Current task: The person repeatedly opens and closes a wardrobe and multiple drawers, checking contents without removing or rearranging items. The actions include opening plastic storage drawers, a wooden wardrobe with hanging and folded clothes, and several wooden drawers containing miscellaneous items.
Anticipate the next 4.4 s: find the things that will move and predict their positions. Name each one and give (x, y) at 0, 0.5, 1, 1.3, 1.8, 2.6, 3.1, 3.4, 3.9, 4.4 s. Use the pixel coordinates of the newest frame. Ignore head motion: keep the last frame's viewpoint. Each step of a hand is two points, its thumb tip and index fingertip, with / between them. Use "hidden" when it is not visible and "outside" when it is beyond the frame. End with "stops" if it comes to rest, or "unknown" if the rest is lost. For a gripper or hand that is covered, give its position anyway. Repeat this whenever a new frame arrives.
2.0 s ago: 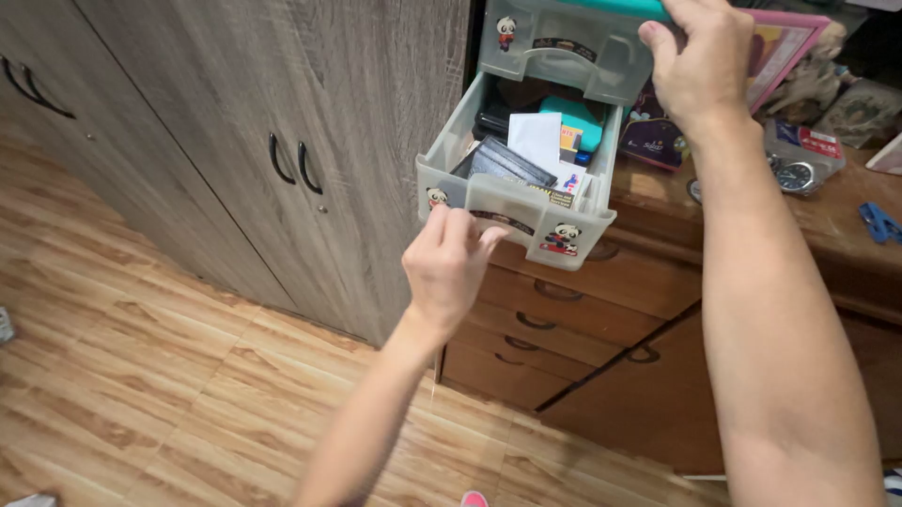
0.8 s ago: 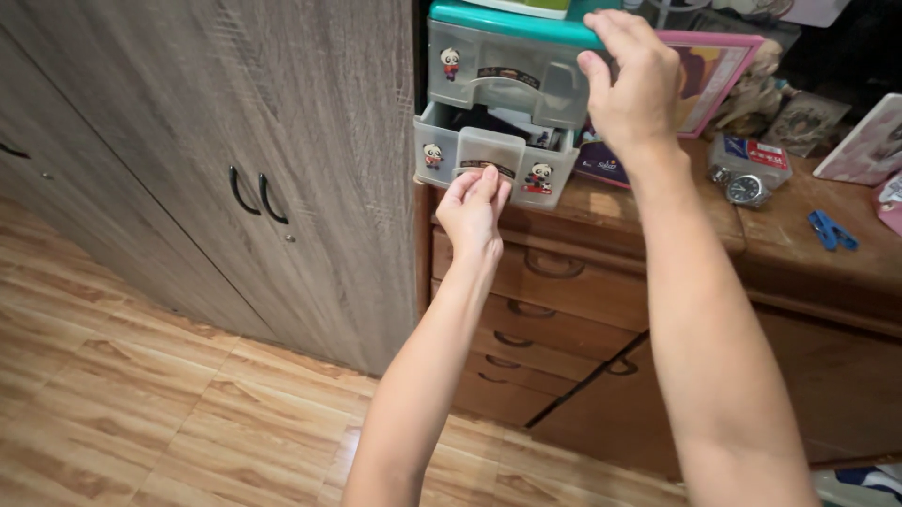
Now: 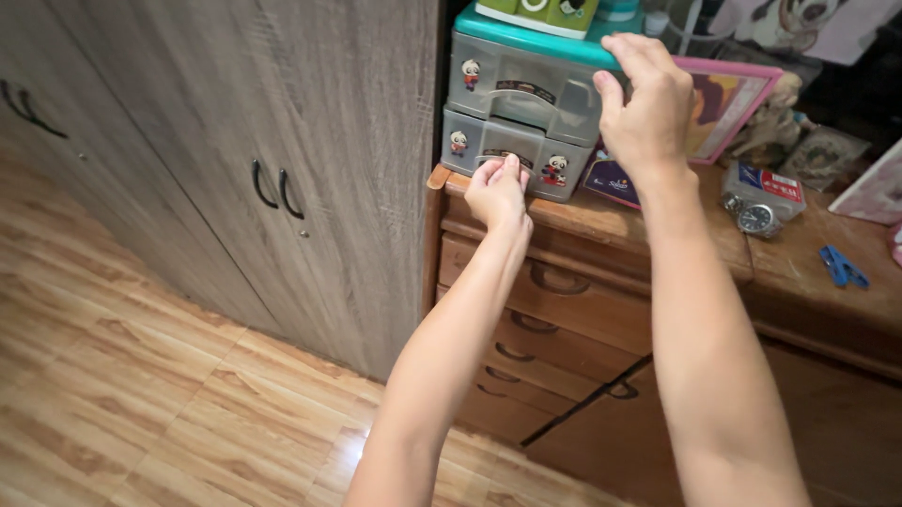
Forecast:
translucent plastic drawer with two panda stickers: (509, 155) (480, 181) stops
translucent plastic drawer with one panda sticker: (524, 89) (524, 89) (514, 103) (497, 107) (464, 131) (433, 188) (426, 198) (425, 197) (443, 170) (471, 151)
left hand: (513, 155)/(506, 157) (514, 121)/(506, 112) (517, 95)/(520, 106) (502, 104)/(507, 114) (482, 139)/(487, 152) (460, 221)/(465, 226) (452, 242)/(456, 246) (453, 244)/(454, 248) (467, 215)/(471, 216) (484, 183)/(486, 186)
right hand: (605, 79)/(608, 39) (605, 67)/(599, 47) (602, 66)/(601, 49) (600, 61)/(595, 45) (603, 71)/(598, 51) (605, 86)/(599, 64) (605, 94)/(597, 75) (605, 94)/(596, 77) (610, 85)/(600, 68) (612, 67)/(600, 70)

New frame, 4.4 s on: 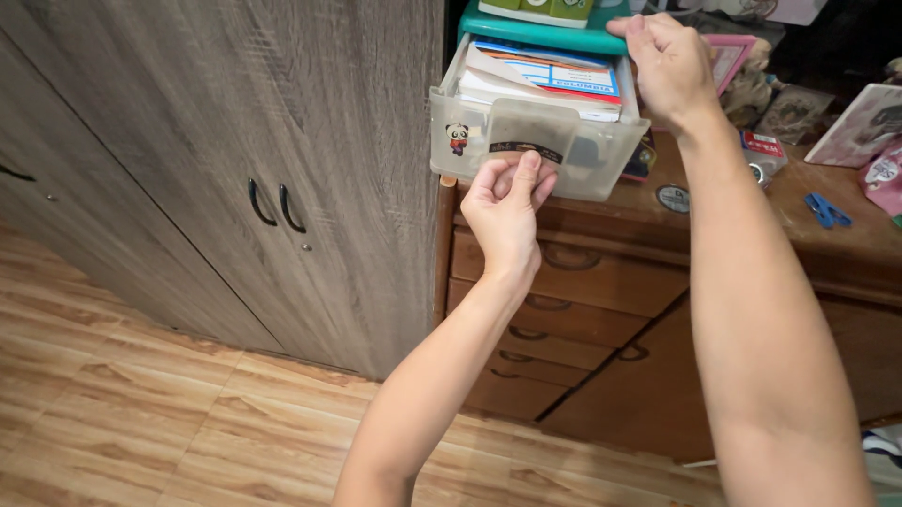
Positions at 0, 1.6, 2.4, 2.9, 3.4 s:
translucent plastic drawer with one panda sticker: (538, 121) (555, 79) stops
small green drawer: outside outside outside (541, 5) (534, 20)
left hand: (530, 156)/(531, 159) (522, 75)/(509, 101) (545, 14)/(539, 0) (520, 25)/(540, 2) (513, 57)/(533, 30)

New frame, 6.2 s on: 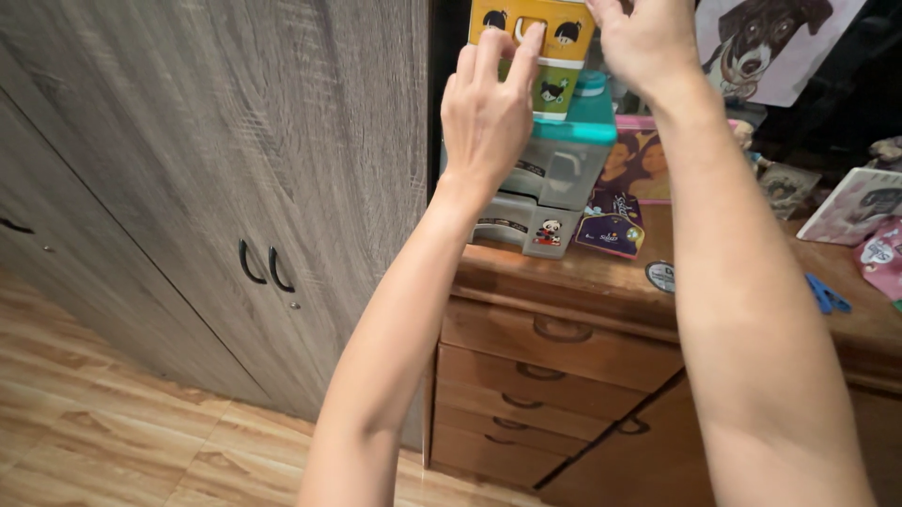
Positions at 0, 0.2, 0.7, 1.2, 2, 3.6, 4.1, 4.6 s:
small yellow drawer: (530, 30) (528, 25) (541, 34) (532, 51) (523, 64) (532, 28) (536, 33) hidden
left hand: (525, 66)/(534, 25) (533, 57)/(527, 24) (534, 47)/(526, 32) (532, 67)/(520, 54) (523, 92)/(523, 71) (520, 35)/(525, 8) (505, 56)/(520, 10) (357, 137)/(353, 118)
right hand: outside outside outside/(599, 5) outside/(601, 3) outside unknown

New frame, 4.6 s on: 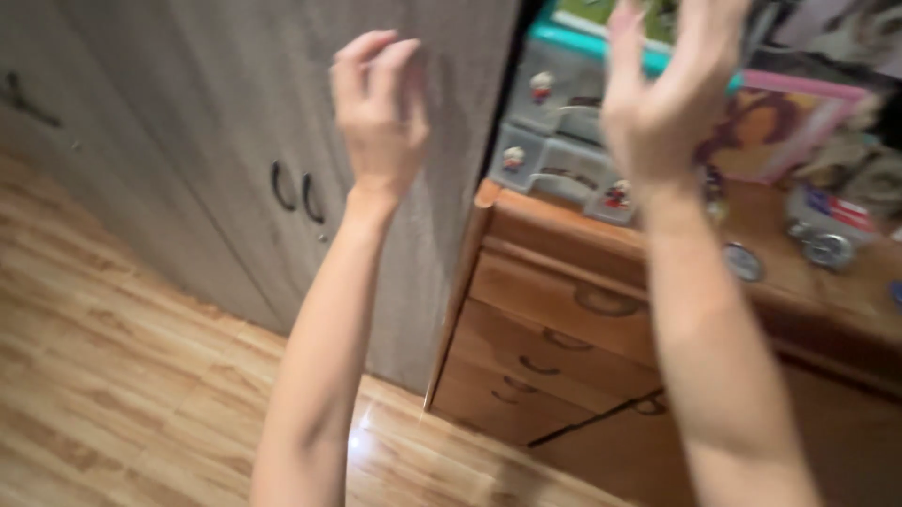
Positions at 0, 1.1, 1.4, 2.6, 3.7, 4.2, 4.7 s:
grey wooden wardrobe door without lock: (228, 176) (243, 112) (242, 110) (231, 130) (153, 178) (126, 179) (108, 164)
grey wooden wardrobe door with lock: (409, 204) (408, 142) (434, 158) (572, 278) (516, 252) (491, 282) (469, 292)
left hand: (408, 70)/(407, 46) (324, 194)/(319, 188) (330, 192)/(324, 186) (321, 194)/(317, 187) (171, 226)/(191, 234) (104, 230)/(125, 227) (80, 223)/(109, 218)
right hand: (631, 28)/(658, 1) (345, 212)/(346, 216) (353, 274)/(350, 272) (506, 405)/(510, 380) (500, 379)/(509, 351) (498, 385)/(506, 359) (502, 394)/(514, 363)

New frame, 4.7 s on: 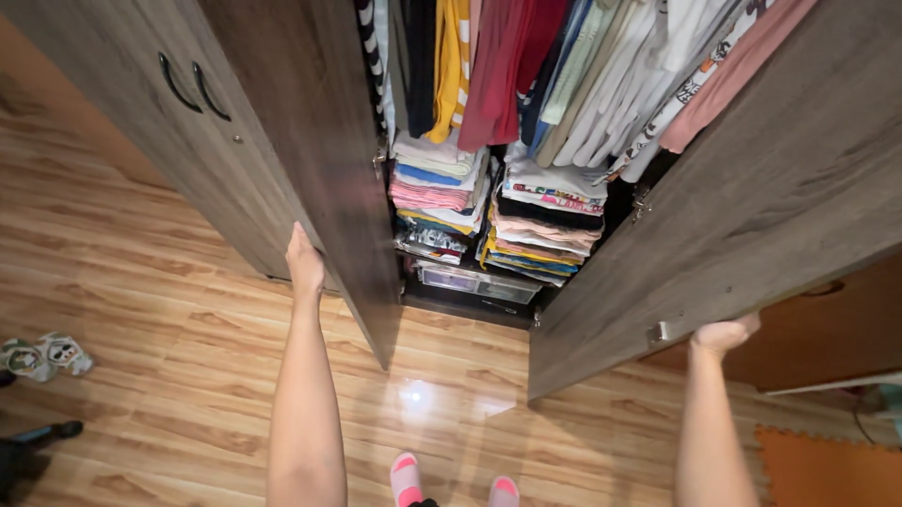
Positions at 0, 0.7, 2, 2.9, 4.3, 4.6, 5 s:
grey wooden wardrobe door without lock: (321, 162) (315, 144) (325, 130) (315, 125) (448, 101) (451, 96) (458, 98)
grey wooden wardrobe door with lock: (726, 211) (722, 216) (651, 116) (642, 98) (670, 85) (675, 79) (681, 84)
left hand: (298, 226)/(305, 219) (286, 224)/(308, 214) (312, 234)/(322, 223) (313, 247)/(321, 235) (510, 173)/(509, 167) (520, 166)/(513, 159) (527, 152)/(523, 161)
right hand: (754, 303)/(747, 276) (765, 296)/(760, 271) (582, 175)/(567, 191) (562, 150)/(550, 164) (551, 159)/(538, 166) (553, 160)/(541, 167) (558, 165)/(551, 171)

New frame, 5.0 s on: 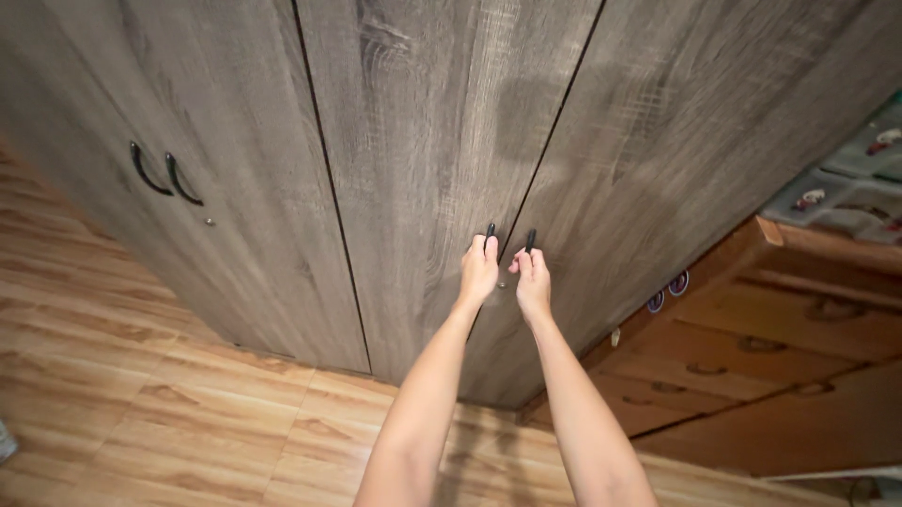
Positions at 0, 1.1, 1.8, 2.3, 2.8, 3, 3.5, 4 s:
grey wooden wardrobe door without lock: (423, 183) (319, 272) (301, 273) (289, 268) (300, 253) (332, 254) (428, 212) (427, 189)
grey wooden wardrobe door with lock: (641, 186) (669, 335) (681, 347) (684, 347) (678, 334) (664, 326) (642, 235) (637, 194)
left hand: (492, 240)/(489, 247) (300, 307)/(320, 312) (265, 293)/(278, 321) (248, 297)/(276, 306) (266, 302)/(283, 326) (302, 313)/(327, 322) (445, 292)/(452, 303) (484, 250)/(485, 260)
right hand: (523, 254)/(517, 259) (669, 385)/(649, 362) (742, 418)/(726, 383) (739, 424)/(727, 389) (701, 424)/(694, 397) (650, 394)/(633, 375) (562, 312)/(544, 318) (531, 267)/(518, 275)

